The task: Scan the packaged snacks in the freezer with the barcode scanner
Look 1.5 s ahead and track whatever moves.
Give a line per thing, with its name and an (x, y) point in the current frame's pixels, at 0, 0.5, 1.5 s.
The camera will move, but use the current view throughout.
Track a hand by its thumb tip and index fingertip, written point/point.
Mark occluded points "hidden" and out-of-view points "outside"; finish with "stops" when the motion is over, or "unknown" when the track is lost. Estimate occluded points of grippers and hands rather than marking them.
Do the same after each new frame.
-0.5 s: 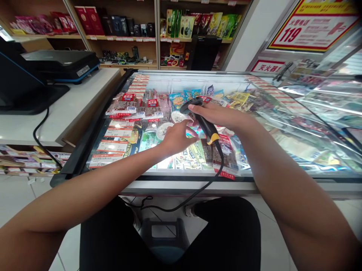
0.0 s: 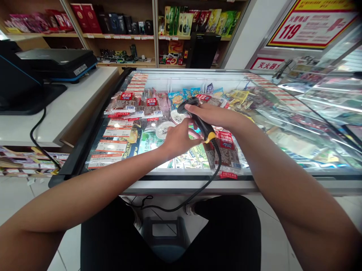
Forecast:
black and yellow barcode scanner: (199, 119) (214, 85) (195, 112)
red-label clear jerky packet: (195, 125) (179, 112) (142, 89)
left hand: (204, 140)/(198, 126) (168, 101)/(168, 91) (127, 77)/(128, 71)
right hand: (184, 106)/(192, 119) (215, 64)/(210, 86) (181, 105)/(189, 115)

